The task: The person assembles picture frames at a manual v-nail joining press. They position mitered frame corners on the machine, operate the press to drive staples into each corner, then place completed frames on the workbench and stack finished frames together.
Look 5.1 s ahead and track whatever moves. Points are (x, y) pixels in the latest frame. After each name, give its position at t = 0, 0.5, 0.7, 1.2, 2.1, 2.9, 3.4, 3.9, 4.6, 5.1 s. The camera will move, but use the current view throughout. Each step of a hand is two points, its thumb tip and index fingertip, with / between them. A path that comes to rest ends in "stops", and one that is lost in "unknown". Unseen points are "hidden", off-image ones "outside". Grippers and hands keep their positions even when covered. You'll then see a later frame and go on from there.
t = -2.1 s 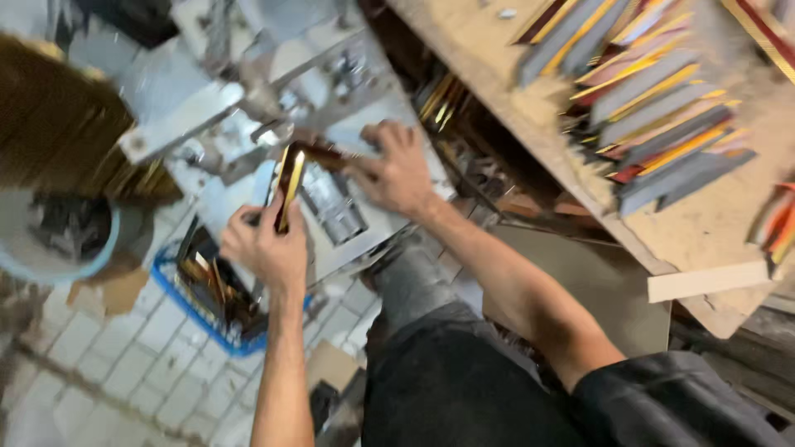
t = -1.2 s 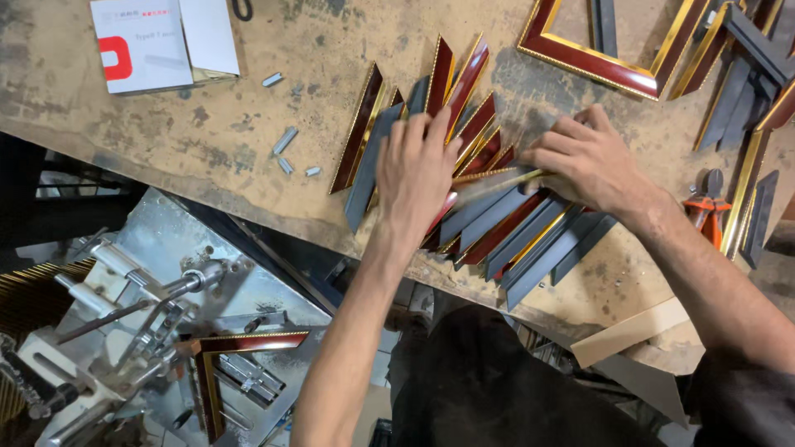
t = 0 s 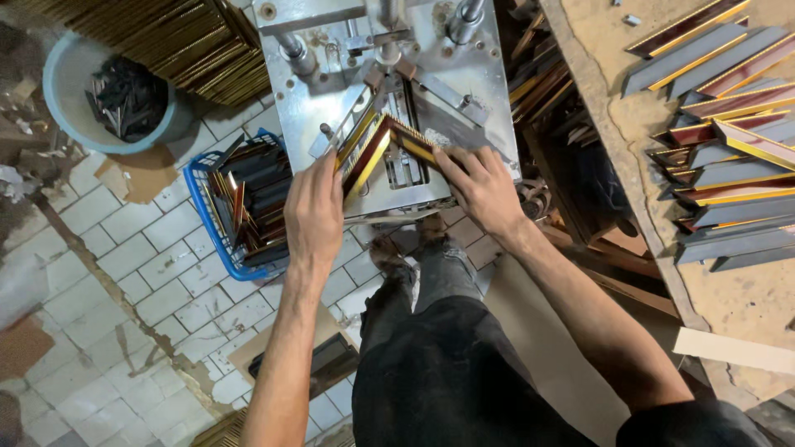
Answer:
red and gold picture frame assembly: (389, 143) (391, 170) (391, 170) (391, 170) (403, 169) (405, 170) (415, 211) (418, 190) (405, 165) (497, 206)
red and gold moulding strip: (422, 147) (447, 123) (431, 115) (430, 119) hidden hidden hidden hidden hidden hidden
left hand: (341, 174)/(331, 150) (369, 143)/(359, 121) (372, 153)/(359, 129) (375, 146)/(363, 134) (360, 165)/(343, 151) (374, 148)/(359, 144) (365, 121)/(338, 96) (372, 193)/(345, 173) (371, 134)/(356, 124) (415, 209)/(408, 196)
right hand: (450, 185)/(436, 146) (469, 157)/(456, 131) (436, 135)/(431, 112) (436, 137)/(443, 122) (462, 151)/(461, 124) (435, 141)/(438, 124) (402, 198)/(389, 169) (465, 175)/(481, 159) (433, 127)/(440, 101) (554, 235)/(584, 218)

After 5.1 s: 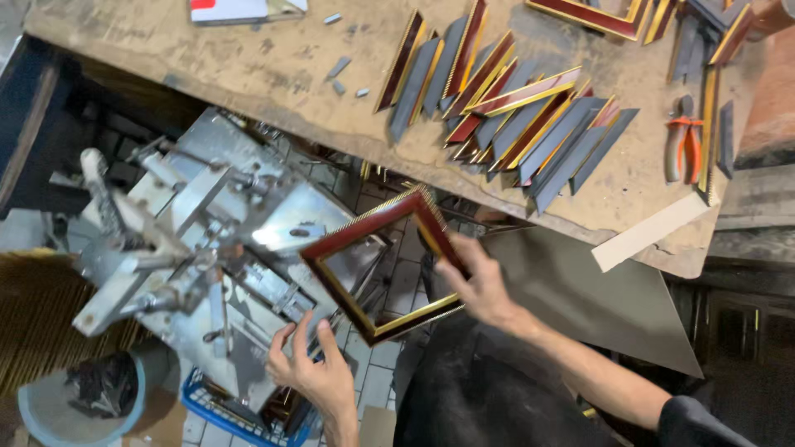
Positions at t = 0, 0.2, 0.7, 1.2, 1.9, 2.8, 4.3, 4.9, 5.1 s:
red and gold picture frame assembly: (391, 263) (552, 52) (546, 5) (546, 5) (546, 5) (546, 5) (546, 5) hidden hidden
red and gold picture frame assembly: hidden hidden hidden hidden hidden (246, 259) (247, 264) (244, 277) (277, 297)
red and gold moulding strip: hidden hidden (468, 61) (307, 259) (231, 288) (233, 284) (230, 291) hidden hidden
red and gold moulding strip: hidden hidden (513, 110) (513, 108) (308, 240) (276, 242) (284, 249) hidden hidden
red and gold moulding strip: hidden hidden hidden hidden hidden hidden (451, 101) (237, 319) (249, 299)
red and gold moulding strip: hidden hidden hidden hidden hidden hidden (582, 82) (286, 261) (309, 275)
left hand: (332, 318)/(320, 313) (401, 214)/(392, 197) (468, 136)/(452, 123) (327, 289)/(303, 275) (264, 295)/(240, 289) (267, 301)/(250, 299) (425, 166)/(417, 157) (254, 373)/(234, 362) (260, 331)/(245, 322)
right hand: (441, 255)/(454, 224) (593, 53)/(624, 20) (531, 133)/(521, 97) (511, 98)/(500, 87) (346, 249)/(327, 240) (303, 257)/(284, 242) (579, 123)/(583, 106) (330, 260)/(298, 249) (352, 271)/(333, 259)

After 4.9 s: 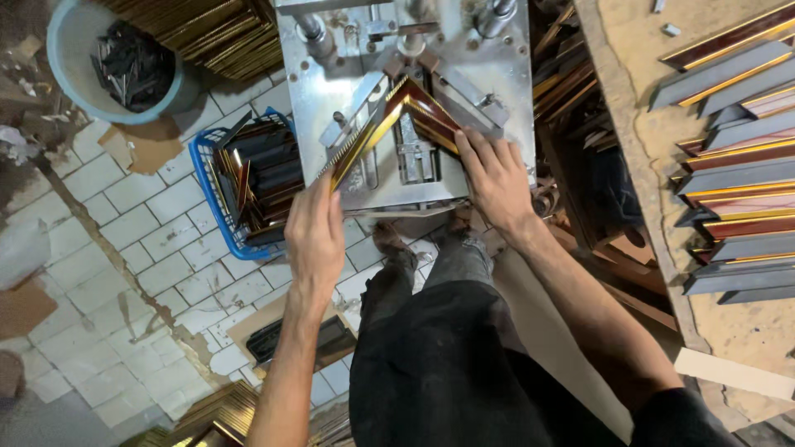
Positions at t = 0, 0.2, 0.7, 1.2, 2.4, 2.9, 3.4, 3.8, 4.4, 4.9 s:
red and gold picture frame assembly: (407, 109) (405, 152) (410, 167) (410, 167) (436, 187) (420, 152) (418, 152) (411, 182) (431, 182) (423, 149)
red and gold moulding strip: (363, 139) (377, 130) (386, 113) (388, 112) hidden hidden hidden hidden hidden hidden
red and gold moulding strip: (437, 128) (442, 158) (449, 107) (447, 107) hidden hidden hidden hidden hidden hidden
left hand: (338, 195)/(329, 171) (360, 165)/(356, 146) (383, 143)/(373, 118) (385, 138)/(376, 119) (422, 200)/(437, 183) (385, 134)/(372, 116) (391, 133)/(377, 122) (379, 217)/(347, 208) (407, 151)/(386, 109) (388, 129)/(378, 109)
right hand: (470, 163)/(460, 129) (478, 189)/(477, 165) (454, 130)/(452, 109) (455, 134)/(454, 115) (431, 143)/(419, 119) (453, 125)/(461, 107) (450, 125)/(457, 109) (454, 158)/(436, 129) (479, 193)/(505, 194) (452, 119)/(456, 97)

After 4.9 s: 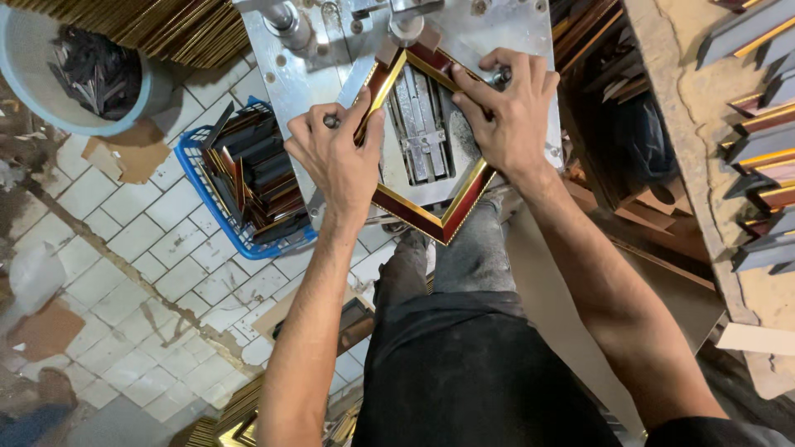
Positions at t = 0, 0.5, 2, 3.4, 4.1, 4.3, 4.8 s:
red and gold picture frame assembly: (425, 143) (430, 144) outside stops
red and gold picture frame assembly: hidden hidden hidden (416, 75) (415, 77) (423, 87) (444, 87)
red and gold moulding strip: hidden hidden outside (381, 85) (388, 91) (381, 99) (415, 111)
red and gold moulding strip: hidden hidden outside (452, 81) (443, 71) (468, 89) (481, 100)
left hand: (381, 118)/(366, 96) (373, 121)/(357, 104) (771, 196)/(737, 157) (384, 126)/(370, 103) (372, 114)/(356, 102) (337, 120)/(319, 102) (713, 169)/(739, 139)
right hand: (453, 97)/(455, 70) (463, 97)/(496, 60) (794, 197)/outside (463, 111)/(461, 81) (446, 105)/(453, 84) (495, 110)/(491, 82) (786, 209)/(782, 185)

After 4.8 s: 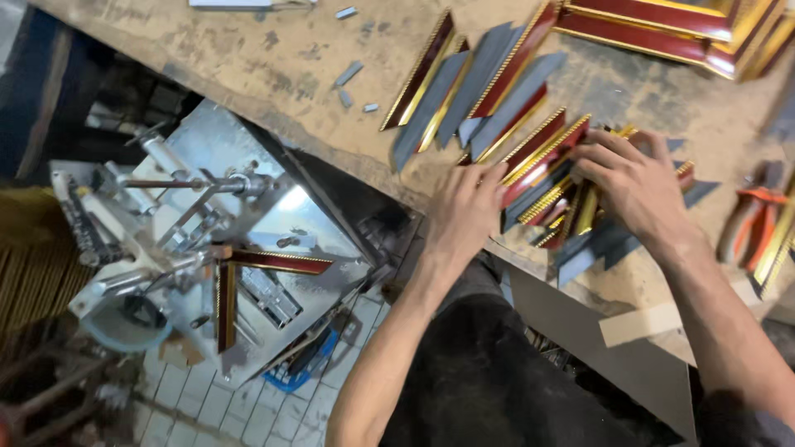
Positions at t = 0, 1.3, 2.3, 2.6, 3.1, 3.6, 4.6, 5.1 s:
red and gold picture frame assembly: (242, 276) (273, 296) (291, 300) (291, 289) (312, 303) (294, 284) (294, 287) (292, 281)
red and gold moulding strip: (528, 147) (249, 281) (246, 274) (242, 268) hidden hidden hidden hidden
red and gold moulding strip: (584, 199) (302, 275) (292, 237) (278, 235) hidden hidden hidden hidden
left hand: (499, 198)/(495, 172) (256, 310)/(242, 300) (260, 287)/(243, 280) (283, 284)/(256, 268) (276, 318)/(258, 313) (259, 285)/(241, 280) (265, 338)/(241, 328) (255, 297)/(236, 287)
right hand: (602, 184)/(582, 169) (335, 280)/(318, 267) (309, 249)/(292, 239) (298, 249)/(294, 237) (324, 264)/(307, 247) (296, 250)/(286, 236) (329, 265)/(312, 246) (305, 245)/(304, 228)

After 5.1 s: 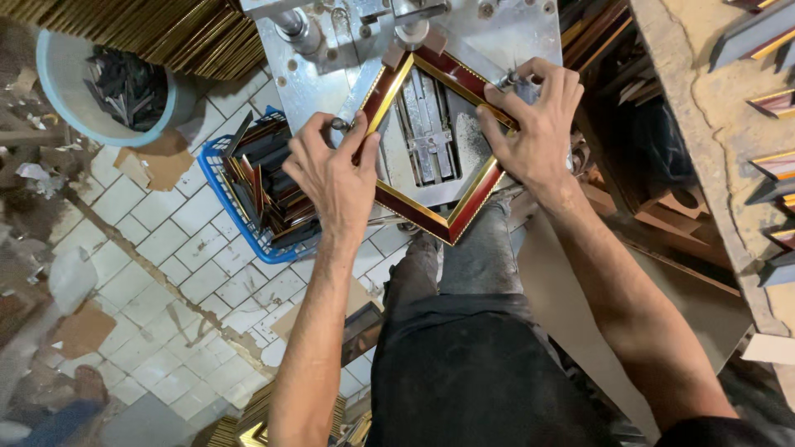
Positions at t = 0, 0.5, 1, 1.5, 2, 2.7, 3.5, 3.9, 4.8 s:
red and gold picture frame assembly: (431, 143) (432, 137) (493, 207) hidden hidden hidden hidden hidden outside
red and gold moulding strip: hidden hidden hidden outside outside (413, 115) (384, 96) (385, 101) (374, 102)
red and gold moulding strip: hidden hidden hidden hidden hidden (536, 103) (460, 90) (464, 94) (452, 84)
left hand: (378, 139)/(365, 115) (385, 126)/(373, 120) (422, 214)/(412, 209) outside outside (394, 163)/(383, 143) (390, 127)/(372, 106) (389, 129)/(375, 108) (351, 111)/(331, 98)
right hand: (474, 108)/(488, 87) (467, 107)/(474, 78) (525, 222)/(549, 200) unknown

